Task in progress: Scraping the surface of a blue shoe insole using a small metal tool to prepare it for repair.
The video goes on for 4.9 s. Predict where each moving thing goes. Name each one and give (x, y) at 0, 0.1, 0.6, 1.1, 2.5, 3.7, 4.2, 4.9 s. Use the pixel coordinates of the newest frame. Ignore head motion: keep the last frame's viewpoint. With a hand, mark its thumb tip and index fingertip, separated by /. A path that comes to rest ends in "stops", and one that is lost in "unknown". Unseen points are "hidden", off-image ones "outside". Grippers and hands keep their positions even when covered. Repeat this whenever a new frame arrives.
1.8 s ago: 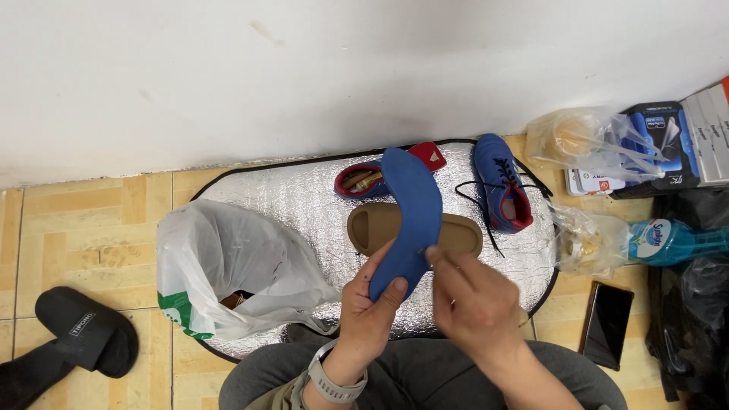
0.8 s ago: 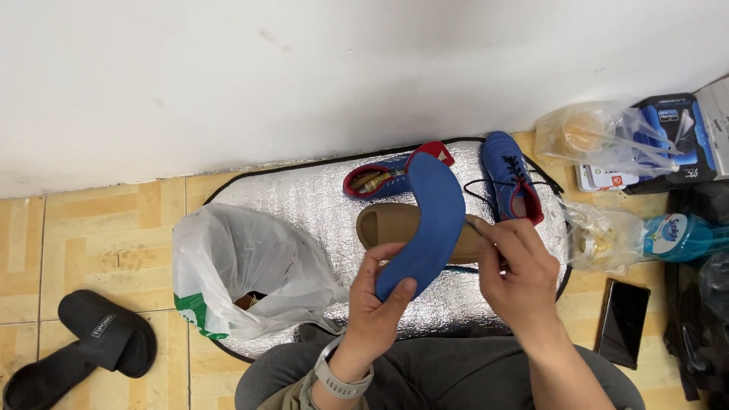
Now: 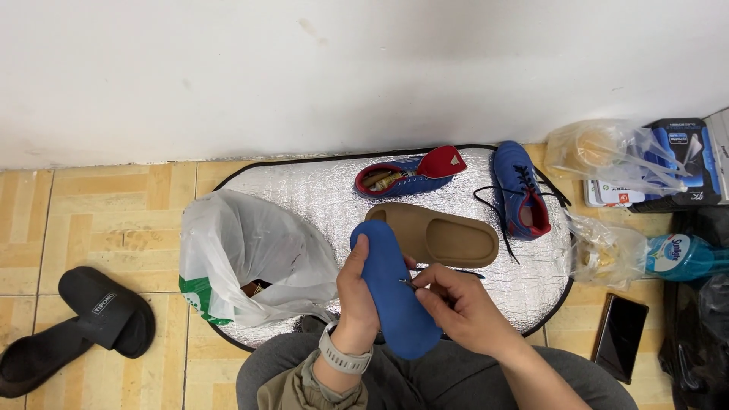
blue shoe insole: (392, 289) (391, 293) (409, 273) (389, 276) (393, 308) (396, 310) (400, 306) (401, 305)
metal awl with wooden handle: (411, 284) (409, 283) (423, 263) (451, 255) (430, 277) (430, 279) (436, 277) (442, 266)
left hand: (357, 239)/(392, 243) (354, 236)/(389, 226) (378, 244)/(410, 232) (360, 239)/(399, 234) (395, 257)/(403, 275) (398, 261)/(409, 276) (398, 256)/(414, 276) (399, 257)/(411, 270)
right hand: (422, 296)/(416, 294) (418, 294)/(414, 294) (427, 277)/(425, 274) (460, 267)/(455, 256) (446, 288)/(439, 278) (446, 289)/(437, 284) (449, 283)/(445, 286) (454, 271)/(449, 272)

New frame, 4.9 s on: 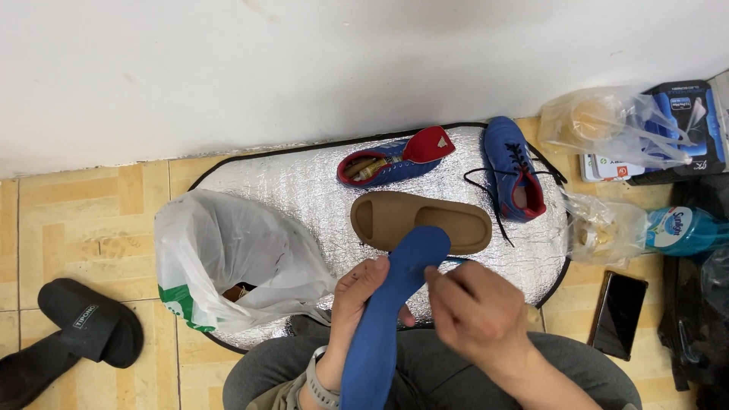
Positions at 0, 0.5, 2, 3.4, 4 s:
blue shoe insole: (382, 315) (380, 316) (421, 306) (383, 339) (393, 340)
metal awl with wooden handle: (423, 272) (415, 274) (498, 290) (473, 271) (471, 271)
left hand: (377, 263)/(392, 276) (378, 261)/(392, 281) (411, 278)/(434, 292) (406, 304)/(430, 287) (418, 306)/(436, 292)
right hand: (437, 277)/(431, 279) (432, 282)/(425, 279) (495, 267)/(491, 265) (416, 317)/(422, 286) (479, 277)/(471, 253)

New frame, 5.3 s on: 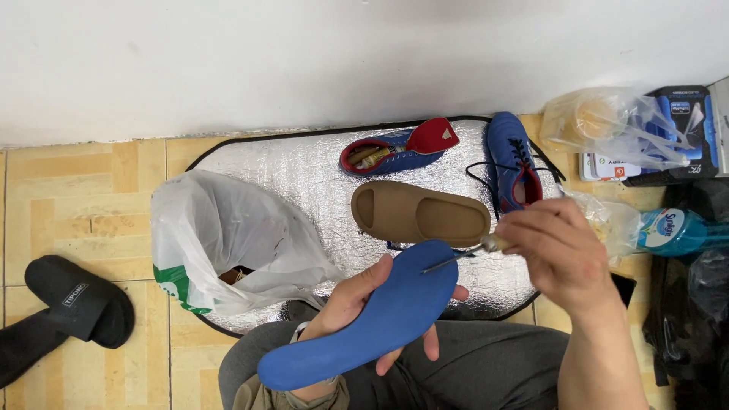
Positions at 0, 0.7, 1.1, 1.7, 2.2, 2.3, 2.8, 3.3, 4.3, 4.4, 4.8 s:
blue shoe insole: (378, 325) (381, 325) (378, 325) (376, 323) (379, 320) (377, 322) (377, 318) (379, 324) (374, 310) stops
metal awl with wooden handle: (486, 246) (474, 254) (482, 244) (464, 258) (479, 244) (454, 263) (471, 242) (474, 251) (454, 273) (455, 268) (489, 229)
left hand: (380, 252)/(448, 262) (374, 256)/(448, 267) (369, 257)/(436, 270) (367, 251)/(433, 267) (367, 253)/(434, 260) (365, 249)/(438, 249) (366, 249)/(434, 241) (367, 260)/(424, 286) (363, 245)/(426, 261) (365, 248)/(428, 256) (360, 249)/(430, 248)
right hand: (504, 239)/(498, 234) (487, 249)/(479, 241) (493, 242)/(492, 236) (474, 257)/(473, 249) (485, 241)/(489, 242) (462, 263)/(462, 256) (483, 243)/(482, 236) (493, 246)/(485, 240) (471, 271)/(462, 262) (471, 262)/(462, 260) (496, 229)/(498, 222)

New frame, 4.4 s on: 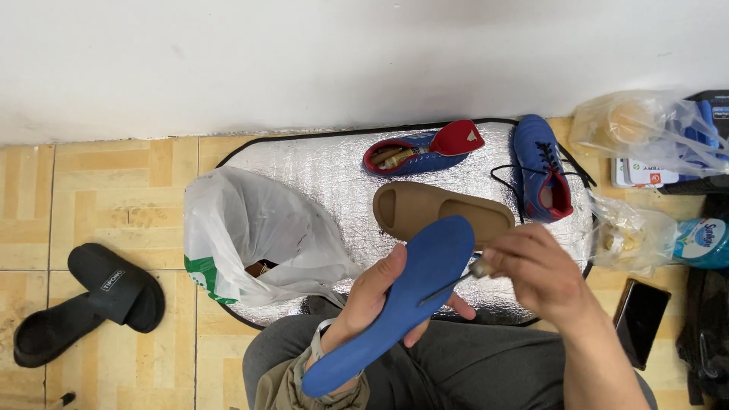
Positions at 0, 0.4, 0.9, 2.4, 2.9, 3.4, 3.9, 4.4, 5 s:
metal awl with wooden handle: (477, 269) (512, 231) (471, 254) (465, 260) (463, 263) (463, 264) (457, 270) (458, 267) (456, 274)
left hand: (391, 244)/(452, 255) (385, 245)/(454, 248) (403, 235)/(465, 246) (402, 243)/(460, 262) (405, 242)/(465, 263) (404, 243)/(462, 262) (402, 243)/(448, 272) (396, 242)/(455, 259) (396, 242)/(439, 268)
right hand: (494, 264)/(484, 262) (519, 231)/(522, 225) (481, 257)/(478, 242) (477, 262)/(473, 244) (474, 264)/(471, 249) (472, 265)/(467, 249) (472, 271)/(463, 257) (475, 268)/(466, 254) (466, 278)/(453, 262)

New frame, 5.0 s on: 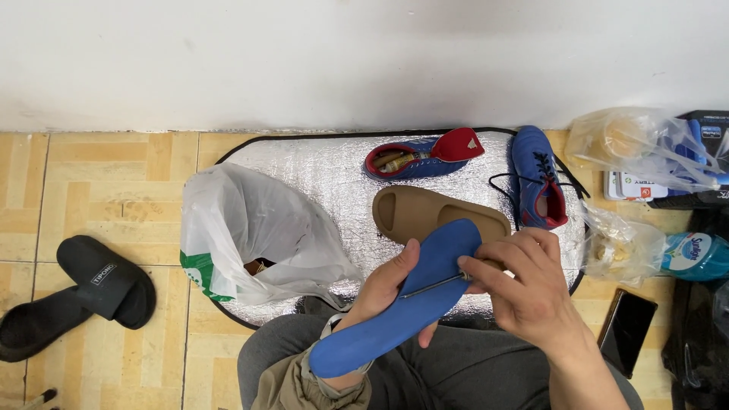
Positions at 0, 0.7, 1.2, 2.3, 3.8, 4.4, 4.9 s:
blue shoe insole: (407, 305) (418, 302) (421, 298) (423, 296) (470, 276) (471, 272) (471, 268)
metal awl with wooden handle: (464, 274) (423, 295) (425, 294) (428, 289) (478, 276) (484, 299) (465, 277)
left hand: (405, 241)/(447, 269) (416, 245)/(453, 268) (416, 243)/(433, 267) (423, 251)/(453, 233) (423, 313)/(469, 257) (426, 319)/(470, 255) (430, 317)/(471, 250)
right hand: (473, 279)/(462, 262) (436, 307)/(429, 296) (435, 305)/(428, 292) (434, 297)/(430, 292) (490, 294)/(481, 277) (472, 304)/(469, 278) (462, 295)/(469, 272)

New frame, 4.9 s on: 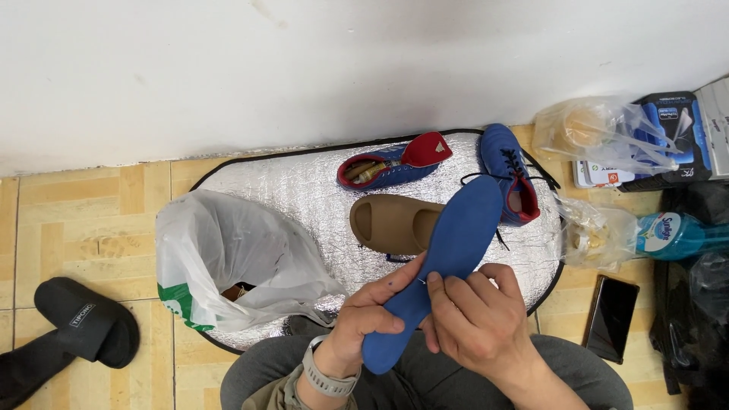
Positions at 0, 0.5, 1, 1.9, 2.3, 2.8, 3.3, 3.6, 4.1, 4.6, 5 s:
right hand: (425, 301)/(429, 278) (425, 304)/(428, 280) (435, 293)/(434, 272) (431, 292)/(433, 274) (430, 291)/(431, 272) (429, 297)/(427, 276) (436, 281)/(433, 270) (435, 288)/(431, 272) (436, 281)/(434, 270) (429, 299)/(427, 276) (430, 297)/(428, 276)

